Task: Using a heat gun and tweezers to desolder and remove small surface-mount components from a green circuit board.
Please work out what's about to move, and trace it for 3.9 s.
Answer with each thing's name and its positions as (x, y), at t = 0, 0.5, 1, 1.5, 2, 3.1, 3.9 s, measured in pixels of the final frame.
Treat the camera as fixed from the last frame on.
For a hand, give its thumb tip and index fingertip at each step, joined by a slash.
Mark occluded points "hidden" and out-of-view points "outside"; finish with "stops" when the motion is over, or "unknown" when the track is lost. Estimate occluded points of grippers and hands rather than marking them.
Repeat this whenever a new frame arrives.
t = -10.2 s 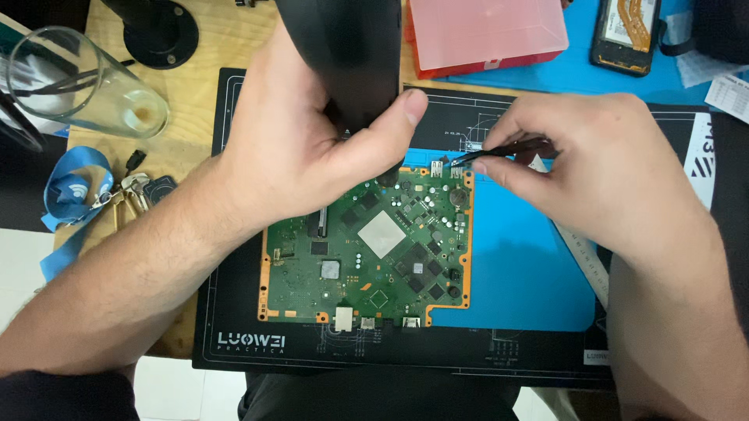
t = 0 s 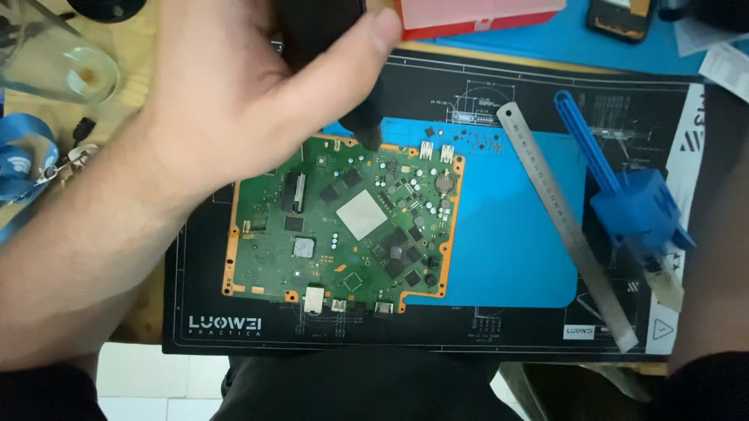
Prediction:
black heat gun: hidden (326, 14) (340, 30) (353, 44) (209, 49) (116, 123) (119, 123)
black tweezers: hidden hidden hidden (444, 210) (469, 208) (452, 204) (465, 205)

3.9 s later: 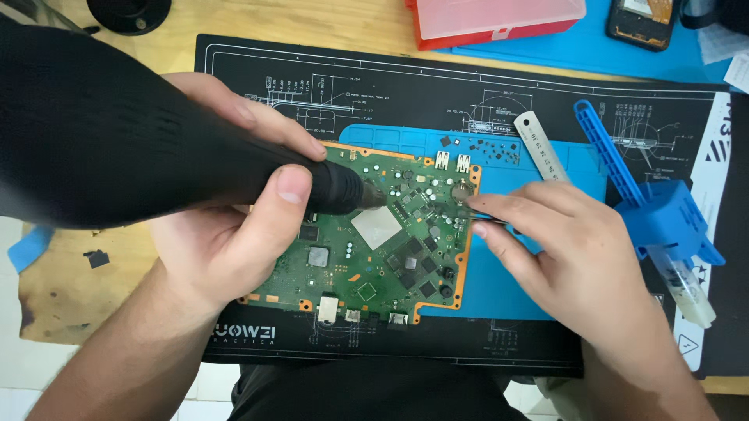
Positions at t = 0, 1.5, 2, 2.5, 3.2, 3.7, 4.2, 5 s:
black heat gun: (140, 140) (201, 172) (201, 177) (207, 171) (159, 148) (172, 153) (179, 159) (177, 151)
black tweezers: (480, 216) hidden hidden hidden (466, 207) (460, 216) (485, 206) (503, 177)
left hand: (302, 176)/(249, 122) (274, 172)/(222, 129) (272, 177)/(233, 138) (287, 175)/(262, 147) (304, 172)/(253, 125) (314, 178)/(264, 127) (319, 177)/(265, 126) (293, 163)/(291, 142)

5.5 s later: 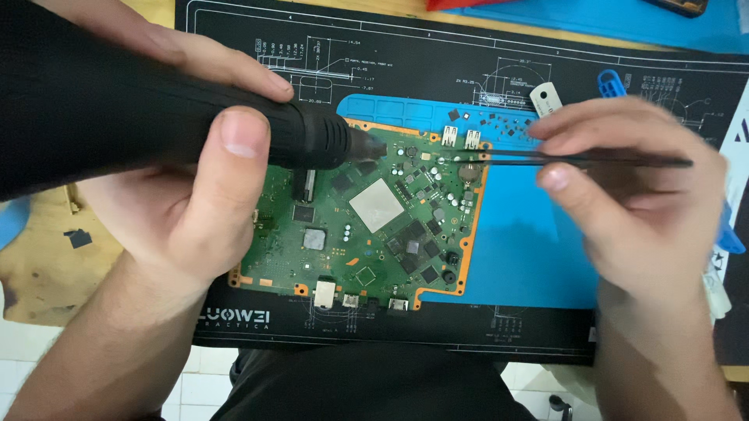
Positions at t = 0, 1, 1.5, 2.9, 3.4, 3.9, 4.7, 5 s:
black heat gun: (129, 115) (80, 85) (82, 86) (127, 95) (133, 100) (135, 102) (89, 124) (89, 133)
black tweezers: (562, 158) (493, 172) (487, 174) (502, 178) (513, 180) (531, 178) (441, 218) (460, 206)
left hand: (252, 115)/(183, 49) (281, 126)/(224, 59) (287, 126)/(232, 61) (300, 143)/(252, 77) (306, 143)/(252, 79) (304, 143)/(255, 76) (251, 145)/(199, 92) (274, 162)/(219, 98)
right hand: (541, 170)/(549, 152) (477, 192)/(492, 169) (481, 193)/(486, 172) (512, 199)/(510, 181) (510, 201)/(513, 183) (530, 200)/(529, 178) (449, 239)/(450, 219) (464, 219)/(472, 208)

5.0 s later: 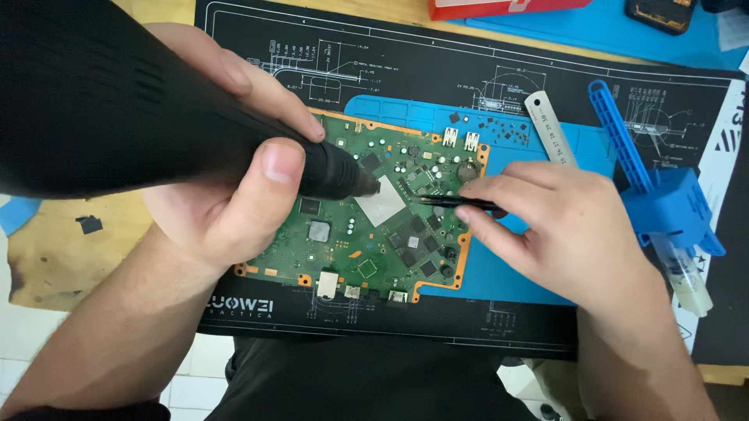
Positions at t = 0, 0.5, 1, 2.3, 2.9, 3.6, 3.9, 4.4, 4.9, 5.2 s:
black heat gun: (135, 111) (135, 109) (169, 112) (225, 126) (207, 123) (179, 139) (175, 147) (197, 138) (212, 153) (221, 154)
black tweezers: (459, 202) (473, 198) (472, 198) (493, 210) (474, 222) (447, 214) (437, 210) (422, 217) (457, 195) (458, 194)
left hand: (294, 146)/(247, 87) (302, 148)/(257, 88) (314, 160)/(270, 96) (335, 158)/(307, 107) (324, 157)/(299, 106) (311, 171)/(268, 116) (299, 170)/(250, 111) (310, 165)/(264, 101) (331, 180)/(296, 122) (337, 182)/(308, 124)
right hand: (462, 215)/(469, 205) (473, 218)/(482, 200) (476, 218)/(485, 201) (490, 228)/(491, 220) (473, 237)/(483, 233) (461, 232)/(459, 215) (456, 217)/(450, 205) (441, 219)/(435, 210) (469, 198)/(468, 190) (469, 199)/(466, 189)

